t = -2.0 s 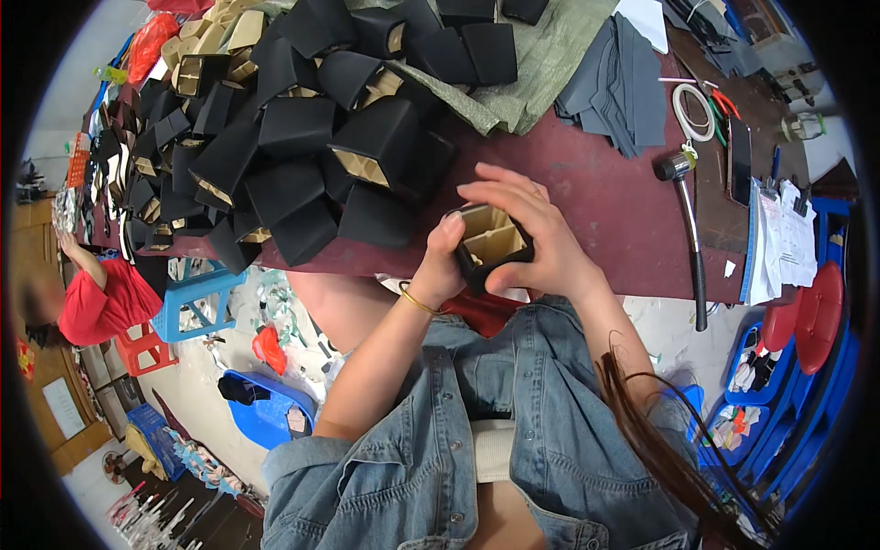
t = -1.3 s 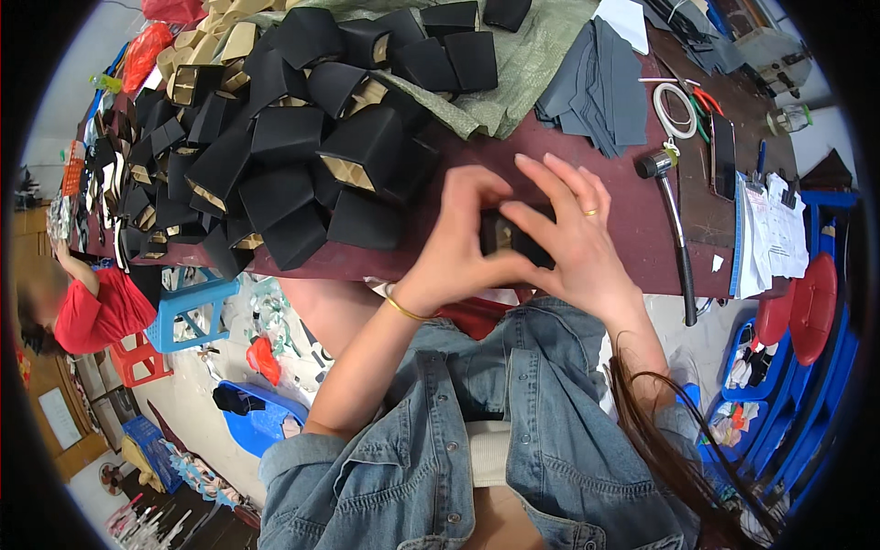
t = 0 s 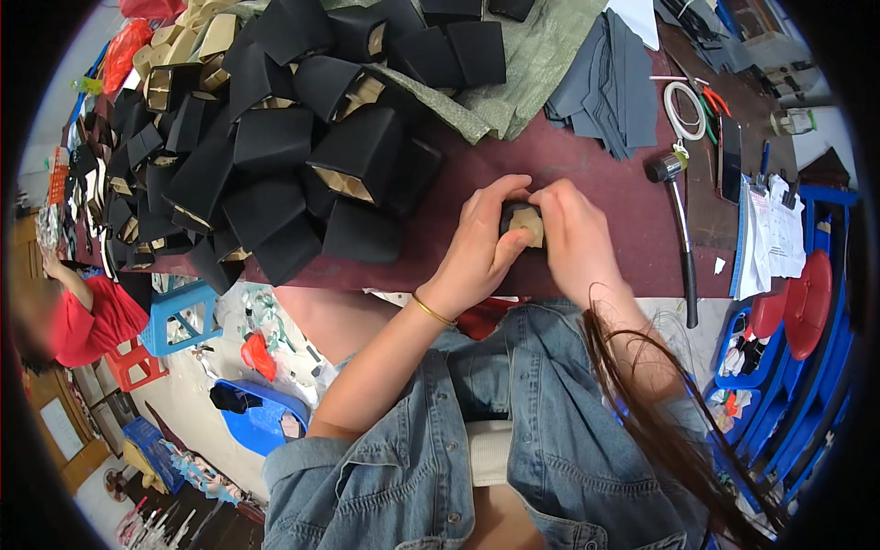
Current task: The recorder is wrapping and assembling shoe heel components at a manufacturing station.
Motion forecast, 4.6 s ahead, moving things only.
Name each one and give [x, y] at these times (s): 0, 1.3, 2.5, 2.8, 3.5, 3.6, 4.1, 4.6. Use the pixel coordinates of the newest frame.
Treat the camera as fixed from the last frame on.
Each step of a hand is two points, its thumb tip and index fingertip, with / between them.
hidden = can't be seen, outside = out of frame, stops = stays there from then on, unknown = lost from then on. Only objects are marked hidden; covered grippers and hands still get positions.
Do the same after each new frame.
black wrapped heel block: [521, 227] [163, 117] [195, 106] stops
black fabric piece with grey backing: hidden hidden [470, 252] [452, 259] [563, 257] [628, 236] [560, 64] [647, 146]
beige plastic heel block: hidden hidden hidden hidden hidden hidden outside [486, 139]
left hand: [525, 230]/[518, 178] [158, 134]/[128, 119] [411, 265]/[461, 196] [385, 267]/[438, 198] [477, 414]/[507, 176] [386, 34]/outside outside [351, 91]/[479, 74]
right hand: [545, 205]/[544, 198] [579, 205]/[577, 199] [558, 186]/[581, 117] [533, 204]/[553, 142] [553, 258]/[528, 212] [659, 232]/[667, 167] [564, 54]/[552, 42] [634, 123]/[619, 111]

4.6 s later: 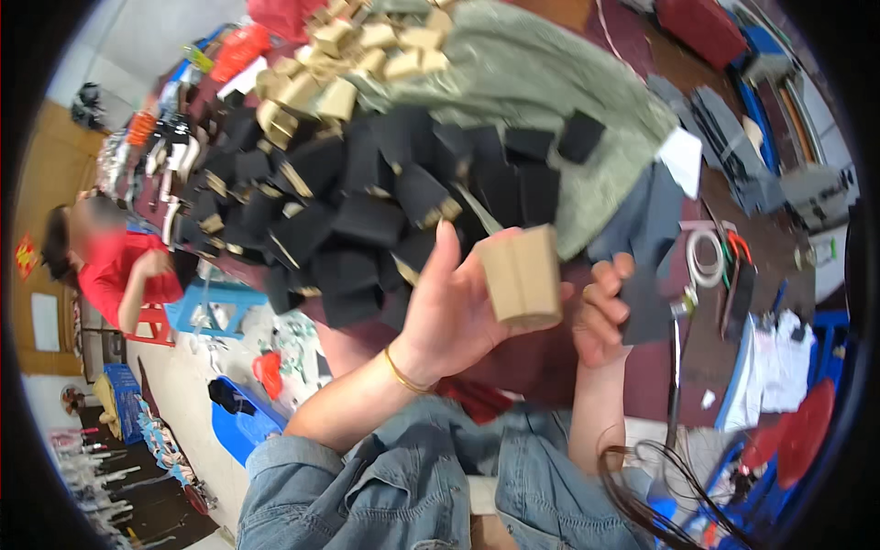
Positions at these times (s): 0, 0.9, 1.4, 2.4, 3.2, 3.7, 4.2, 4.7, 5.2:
black fabric piece with grey backing: [643, 296] [599, 360] [572, 377] [557, 354] [572, 369] [551, 350] [547, 347] stops
beige plastic heel block: [521, 278] [490, 336] [486, 330] [514, 346] [539, 367] [543, 360] stops
left hand: [442, 220]/[530, 226] [504, 331]/[489, 300] [506, 380]/[464, 285] [536, 384]/[478, 311] [486, 322]/[544, 307] [524, 369]/[521, 358] [526, 357]/[522, 352] [526, 358]/[524, 355] [533, 351]/[527, 317]
right hand: [639, 276]/[627, 266] [537, 347]/[549, 332] [628, 354]/[634, 340] [595, 302]/[601, 309] [580, 356]/[585, 352] [543, 371]/[555, 368] [545, 360]/[557, 362] stops

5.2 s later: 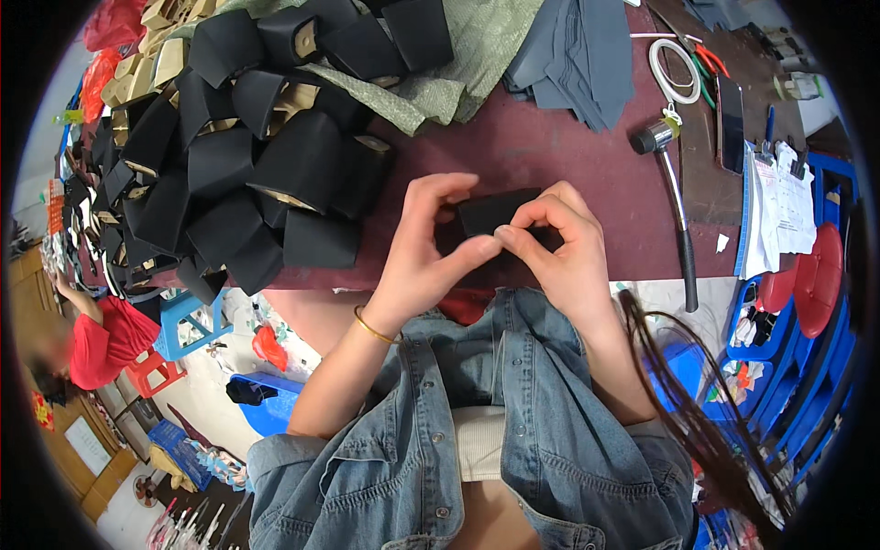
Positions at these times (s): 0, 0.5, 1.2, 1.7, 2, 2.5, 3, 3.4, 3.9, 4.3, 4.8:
black fabric piece with grey backing: [495, 214] [504, 223] [500, 241] [483, 279] [472, 293] [445, 298] [436, 305] [437, 298] [494, 272] [477, 230] [472, 246]
beige plastic heel block: [498, 231] [504, 231] [500, 245] [474, 233] [465, 244] [437, 269] [440, 272] [444, 268] [484, 265] [471, 191] [471, 218]
left hand: [482, 233]/[461, 190] [503, 232]/[503, 197] [483, 273]/[461, 212] [479, 234]/[462, 184] [477, 240]/[461, 189] [405, 237]/[463, 211] [411, 249]/[467, 212] [380, 249]/[460, 198] [465, 233]/[462, 176] [463, 195]/[458, 147] [468, 211]/[486, 179]
right hand: [505, 236]/[524, 230] [540, 205]/[567, 181] [496, 263]/[506, 189] [485, 229]/[482, 169] [469, 240]/[489, 177] [430, 315]/[418, 209] [466, 260]/[434, 202] [512, 277]/[466, 191] [502, 272]/[492, 209] [480, 208]/[491, 135] [488, 216]/[482, 160]

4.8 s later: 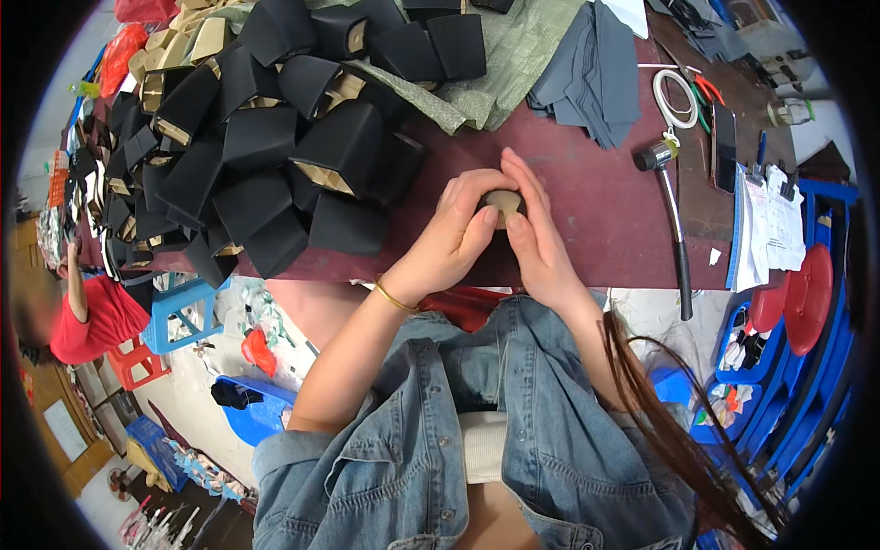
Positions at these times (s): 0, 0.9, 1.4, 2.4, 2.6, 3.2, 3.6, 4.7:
black fabric piece with grey backing: [502, 236] [492, 220] [499, 252] outside stops
beige plastic heel block: [502, 210] [505, 223] [499, 252] outside stops
black fabric piece with grey backing: hidden hidden hidden hidden [614, 46] [481, 118] [523, 47] [597, 51]
beige plastic heel block: hidden hidden hidden hidden hidden hidden [130, 76] [446, 147]
left hand: [492, 210]/[509, 183] [477, 222]/[476, 144] [500, 284]/[478, 191] [471, 224]/[443, 169] [479, 219]/[464, 175] [457, 129]/[438, 134] [142, 64]/[131, 106] [497, 197]/[395, 81]
right hand: [512, 215]/[507, 165] [506, 250]/[514, 188] [509, 290]/[522, 206] [562, 25]/[572, 17] [606, 75]/[611, 77] [525, 174]/[507, 101] [527, 50]/[510, 40] [591, 75]/[496, 54]

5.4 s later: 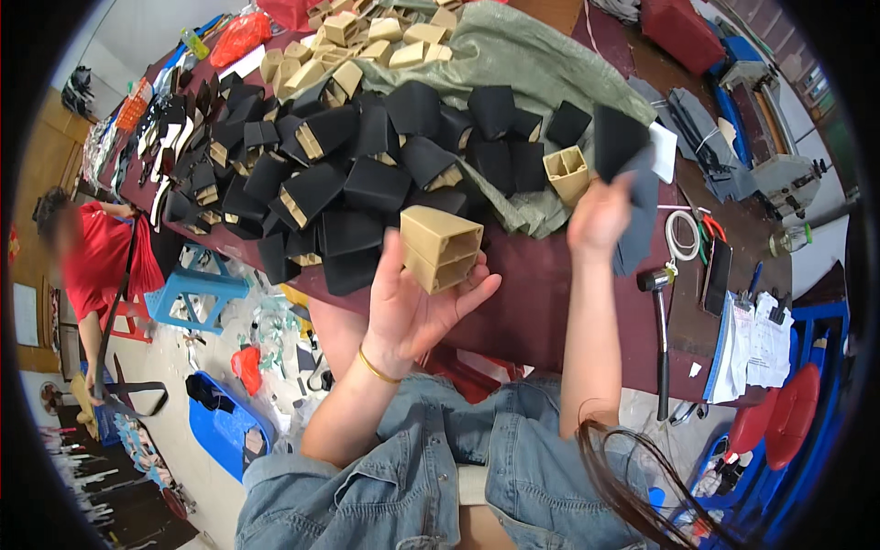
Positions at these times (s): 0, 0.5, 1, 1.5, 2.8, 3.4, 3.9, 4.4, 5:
black fabric piece with grey backing: [623, 154] [531, 255] [576, 294] [559, 293] [533, 307] [518, 328] [513, 339] [537, 321] [515, 313]
beige plastic heel block: [440, 247] [485, 322] [464, 293] [457, 300] [460, 274] [492, 306] [485, 319] [520, 314] [513, 322]
left hand: [389, 230]/[464, 228] [480, 353]/[489, 287] [420, 259]/[465, 253] [400, 243]/[470, 258] [468, 324]/[450, 241] [445, 337]/[471, 240] [485, 360]/[501, 285] [514, 336]/[525, 298] [498, 325]/[487, 316]
right hand: [628, 171]/[633, 143] [547, 240]/[522, 252] [529, 299]/[541, 280] [512, 295]/[523, 275] [599, 268]/[593, 264] [562, 257]/[545, 266] [526, 260]/[534, 293] [551, 323]/[562, 319] [517, 332]/[527, 325]

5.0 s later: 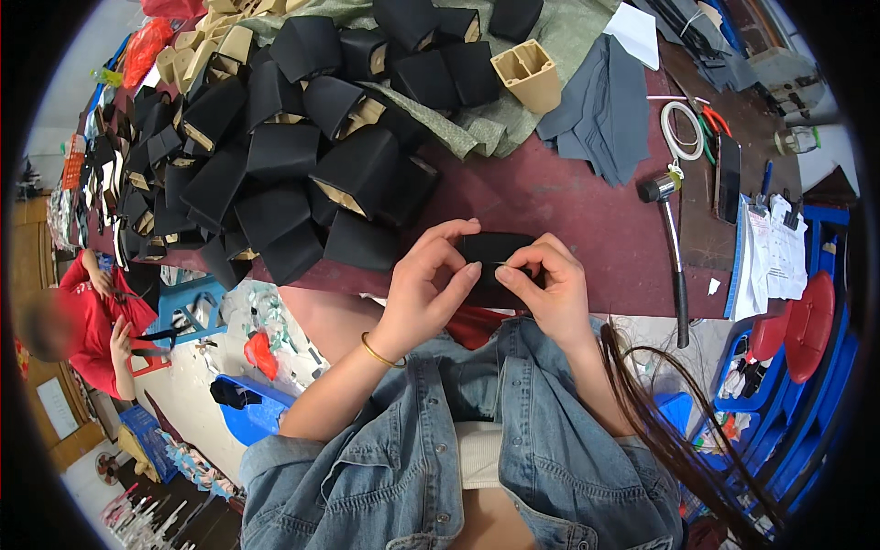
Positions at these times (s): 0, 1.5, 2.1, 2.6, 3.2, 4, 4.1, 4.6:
black fabric piece with grey backing: [495, 256] [475, 302] [511, 274] [507, 264] [507, 276] [525, 231] [519, 191] [357, 14]
beige plastic heel block: [495, 267] [480, 270] [486, 264] [510, 215] [510, 240] [540, 233] [541, 190] [358, 20]
left hand: [477, 275]/[461, 267] [452, 253]/[489, 233] [449, 225]/[491, 227] [501, 226]/[500, 186] [507, 248]/[519, 213] [483, 258]/[483, 176] [482, 243]/[484, 167] [458, 238]/[467, 176]
right hand: [503, 277]/[513, 266] [545, 300]/[465, 213] [486, 298]/[499, 226] [512, 223]/[524, 171] [533, 219]/[529, 215] [530, 253]/[553, 202] [529, 214]/[552, 159] [536, 16]/[543, 3]

